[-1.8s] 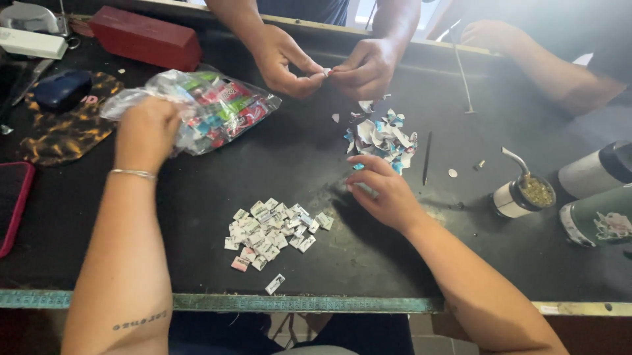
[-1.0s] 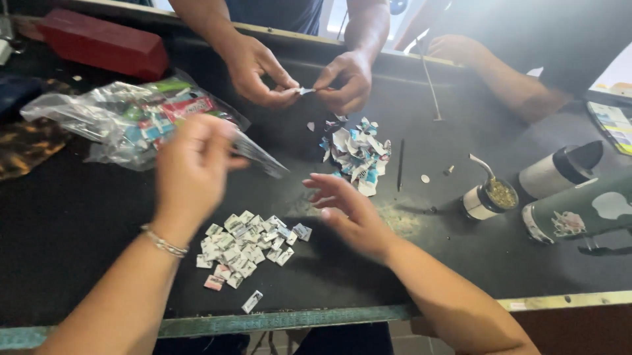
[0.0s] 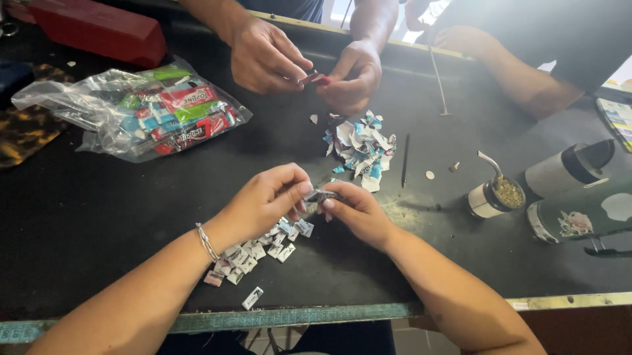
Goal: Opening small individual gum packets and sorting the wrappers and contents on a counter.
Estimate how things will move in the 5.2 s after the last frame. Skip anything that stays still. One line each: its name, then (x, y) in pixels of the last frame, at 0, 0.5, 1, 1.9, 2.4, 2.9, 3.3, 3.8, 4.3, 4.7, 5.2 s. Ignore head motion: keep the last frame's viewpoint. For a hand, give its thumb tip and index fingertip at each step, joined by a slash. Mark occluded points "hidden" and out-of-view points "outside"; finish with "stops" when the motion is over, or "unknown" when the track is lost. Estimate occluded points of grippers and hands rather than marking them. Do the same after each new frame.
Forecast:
black gum packet: (320, 196) (311, 194) (321, 192) (312, 197) (311, 199) (301, 196) (311, 192) (319, 185) (309, 203) (311, 197) (305, 190)
left hand: (307, 183)/(310, 192) (298, 181)/(299, 188) (309, 189)/(315, 182) (303, 180)/(305, 179) (296, 171)/(298, 174) (287, 164)/(291, 167) (304, 192)/(289, 177) (297, 213)/(306, 203) (305, 216)/(299, 218) (308, 207)/(299, 214) (303, 190)/(298, 199)
right hand: (327, 200)/(316, 194) (324, 205)/(312, 189) (331, 201)/(325, 180) (323, 202)/(320, 193) (319, 208)/(325, 200) (314, 205)/(318, 206) (316, 205)/(321, 189) (325, 199)/(333, 186) (314, 216)/(317, 207) (321, 214)/(322, 210) (320, 220)/(316, 217)

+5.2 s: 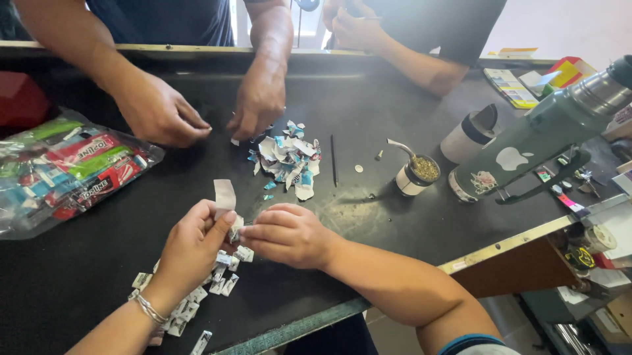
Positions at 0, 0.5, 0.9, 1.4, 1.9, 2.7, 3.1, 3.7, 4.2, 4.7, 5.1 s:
black gum packet: (230, 215) (225, 211) (215, 209) (220, 203) (225, 221) (232, 227) (244, 219) (248, 203) (263, 198) (242, 213) (235, 215)
left hand: (231, 215)/(228, 225) (225, 213)/(214, 223) (217, 205)/(217, 209) (227, 212)/(228, 208) (231, 220)/(228, 215) (228, 227)/(232, 217) (227, 220)/(227, 212) (208, 208)/(207, 196) (204, 201)/(215, 190) (242, 224)/(239, 208) (227, 210)/(228, 225)
right hand: (249, 243)/(244, 240) (250, 232)/(247, 238) (244, 243)/(228, 240) (247, 231)/(232, 225) (240, 241)/(248, 235) (242, 240)/(237, 214) (254, 226)/(255, 204) (269, 206)/(271, 185) (271, 204)/(270, 180) (257, 219)/(254, 195) (251, 226)/(245, 198)

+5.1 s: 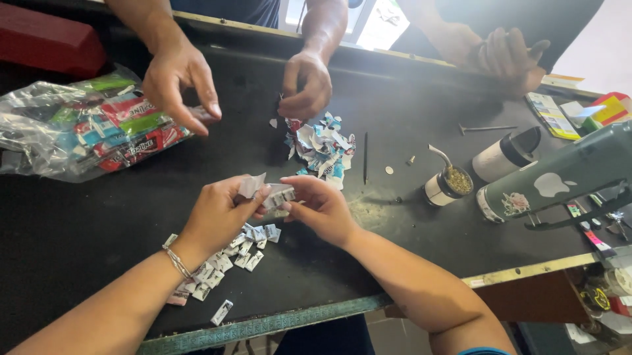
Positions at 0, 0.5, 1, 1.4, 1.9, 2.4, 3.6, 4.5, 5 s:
clear plastic bag of gum packets: (94, 128) (94, 128) (94, 128) (94, 128) (94, 128) (142, 102) (136, 97) (110, 116) (139, 115)
black gum packet: (272, 194) (267, 202) (266, 196) (278, 225) (319, 165) hidden hidden hidden hidden
left hand: (267, 188)/(265, 203) (264, 188)/(267, 189) (255, 186)/(261, 192) (272, 206)/(273, 197) (280, 210)/(285, 170) (150, 152)/(141, 149) (112, 138)/(128, 132) (137, 148)/(124, 118) (139, 136)/(130, 121)
right hand: (284, 208)/(282, 180) (282, 208)/(276, 186) (276, 214)/(273, 189) (288, 216)/(274, 183) (333, 174)/(312, 159) (337, 132)/(348, 101) (338, 150)/(334, 147) (337, 150)/(334, 145) (325, 159)/(322, 158)

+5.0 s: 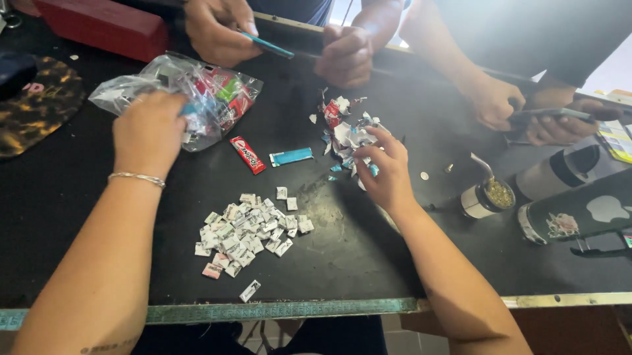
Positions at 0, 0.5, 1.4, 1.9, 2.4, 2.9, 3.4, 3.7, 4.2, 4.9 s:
clear plastic bag of gum packets: (193, 102) (179, 100) stops
blue gum packet: (188, 108) (279, 157) (317, 193) (319, 196) (314, 198) (318, 204) (316, 203) (312, 199) (312, 194) (317, 194)
left hand: (190, 121)/(183, 106) (266, 152)/(271, 152) (301, 193)/(308, 177) (302, 190)/(305, 182) (307, 190)/(309, 189) (312, 200)/(314, 197) (310, 200)/(316, 194) (306, 195)/(317, 191) (309, 188)/(305, 186) (300, 181)/(297, 182)
right hand: (360, 158)/(357, 157) (329, 186)/(327, 157) (311, 206)/(310, 179) (308, 204)/(308, 185) (310, 208)/(307, 195) (313, 207)/(302, 195) (308, 205)/(298, 187) (317, 203)/(302, 187) (315, 201)/(298, 183) (321, 192)/(312, 184)

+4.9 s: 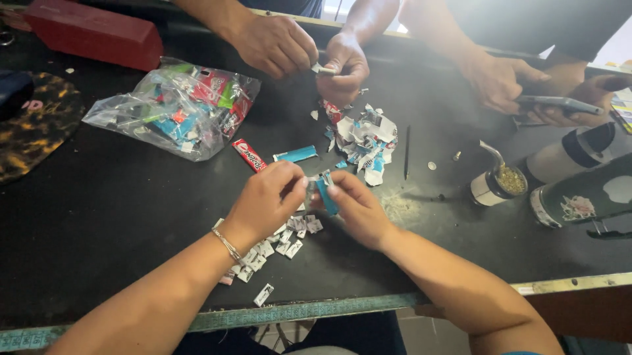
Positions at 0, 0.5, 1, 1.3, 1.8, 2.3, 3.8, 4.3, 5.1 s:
blue gum packet: (325, 193) (318, 195) (323, 193) (315, 191) (311, 172) (310, 180) (328, 194) (319, 192) (310, 181)
left hand: (307, 182)/(304, 183) (311, 188)/(310, 186) (315, 189)/(313, 191) (310, 183)/(309, 188) (287, 158)/(289, 161) (292, 162)/(294, 169) (320, 192)/(320, 178) (313, 188)/(312, 192) (302, 171)/(300, 178)
right hand: (329, 191)/(319, 184) (319, 202)/(317, 182) (323, 195)/(327, 193) (315, 206)/(320, 204) (329, 197)/(329, 195) (369, 144)/(365, 131) (332, 189)/(324, 185) (327, 201)/(322, 197) (321, 207)/(324, 190)

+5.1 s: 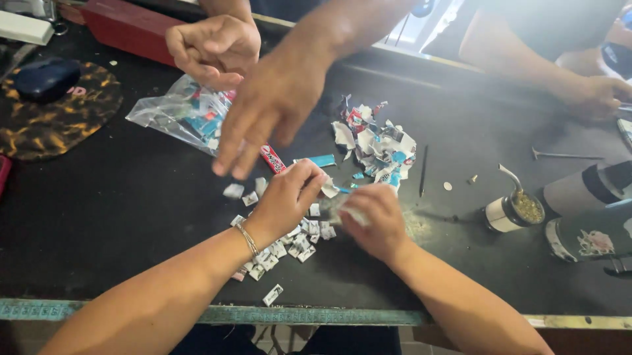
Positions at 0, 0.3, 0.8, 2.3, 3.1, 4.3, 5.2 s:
blue gum packet: (330, 187) (339, 198) (336, 205) (376, 165) (377, 165) (356, 219) (350, 195)
left hand: (323, 177)/(321, 184) (331, 189)/(332, 180) (335, 191)/(331, 187) (333, 142)/(334, 125) (366, 155)/(367, 151) (345, 201)/(345, 207) (345, 194)/(343, 197)
right hand: (338, 215)/(343, 198) (346, 199)/(339, 188) (346, 211)/(338, 193) (376, 173)/(374, 169) (373, 172)/(366, 171) (354, 195)/(341, 211) (350, 193)/(347, 188)

